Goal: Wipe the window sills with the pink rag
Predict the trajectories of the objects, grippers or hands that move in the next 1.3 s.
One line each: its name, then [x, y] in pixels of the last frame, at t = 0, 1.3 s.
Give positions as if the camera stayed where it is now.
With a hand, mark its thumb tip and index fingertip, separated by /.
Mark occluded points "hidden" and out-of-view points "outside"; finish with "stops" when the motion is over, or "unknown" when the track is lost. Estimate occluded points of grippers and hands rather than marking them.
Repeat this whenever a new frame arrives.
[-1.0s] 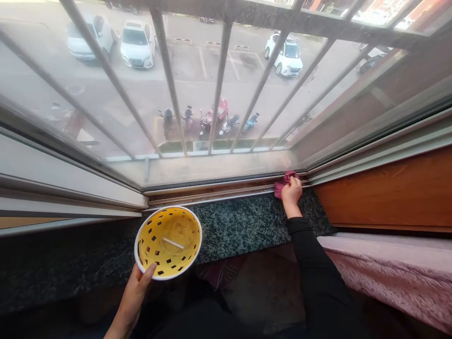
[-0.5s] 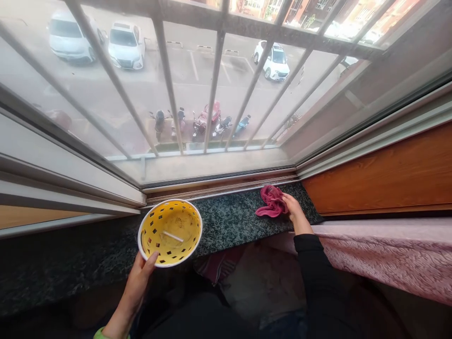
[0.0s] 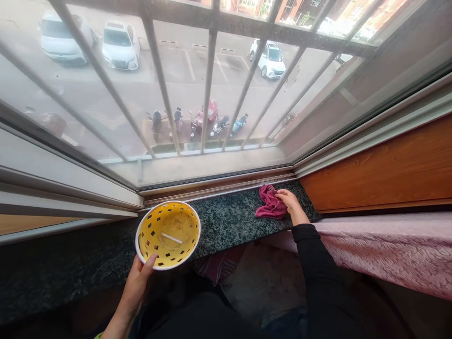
pink rag: [270, 202] [281, 173]
right hand: [275, 192]/[280, 192] [282, 170]/[287, 163]

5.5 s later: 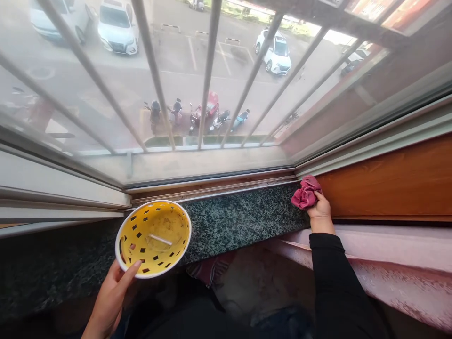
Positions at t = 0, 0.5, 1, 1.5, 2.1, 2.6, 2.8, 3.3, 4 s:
pink rag: hidden [295, 193] [278, 185] [236, 207] [165, 234] [62, 245] [116, 241] [55, 269] outside
yellow perforated basket with white rim: [153, 239] [153, 238] [152, 242] [98, 273] outside outside outside outside outside
left hand: [143, 256]/[138, 246] [142, 257]/[136, 247] [138, 260]/[133, 250] [75, 306]/[77, 291] outside outside outside outside outside

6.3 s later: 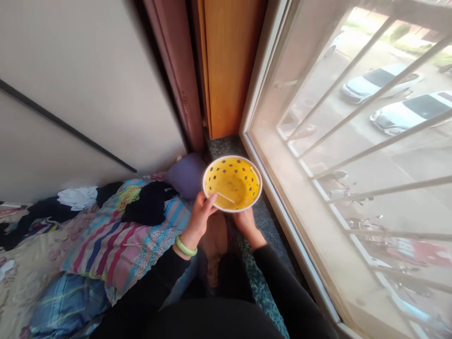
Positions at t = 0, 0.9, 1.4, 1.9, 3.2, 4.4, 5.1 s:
pink rag: hidden [231, 186] [240, 160] [226, 143] [254, 263] [249, 138] [311, 259]
yellow perforated basket with white rim: [232, 184] [216, 221] [219, 217] [212, 221] [196, 223] [212, 225] [241, 249]
left hand: [216, 194]/[213, 193] [200, 230]/[198, 221] [203, 224]/[202, 217] [195, 229]/[192, 220] [178, 233]/[182, 226] [196, 233]/[192, 224] [221, 251]/[221, 240]
right hand: [239, 212]/[237, 201] [229, 199]/[224, 188] [237, 165]/[239, 157] [221, 151]/[221, 146] [242, 270]/[243, 252] [243, 142]/[244, 132] [301, 268]/[302, 248]

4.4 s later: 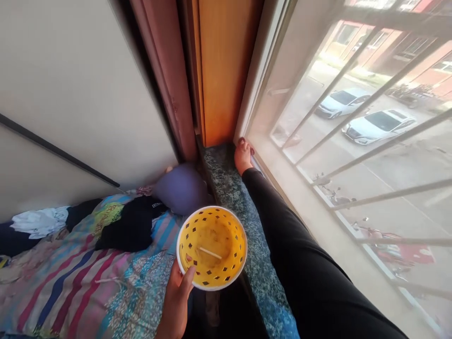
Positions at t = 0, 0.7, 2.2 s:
pink rag: [246, 146] [332, 281] [344, 301]
yellow perforated basket with white rim: [212, 248] [252, 280] [288, 327]
left hand: [193, 262]/[187, 247] [228, 288]/[225, 269] [267, 334]/[255, 295]
right hand: [239, 149]/[240, 140] [321, 295]/[318, 268] [327, 311]/[325, 286]

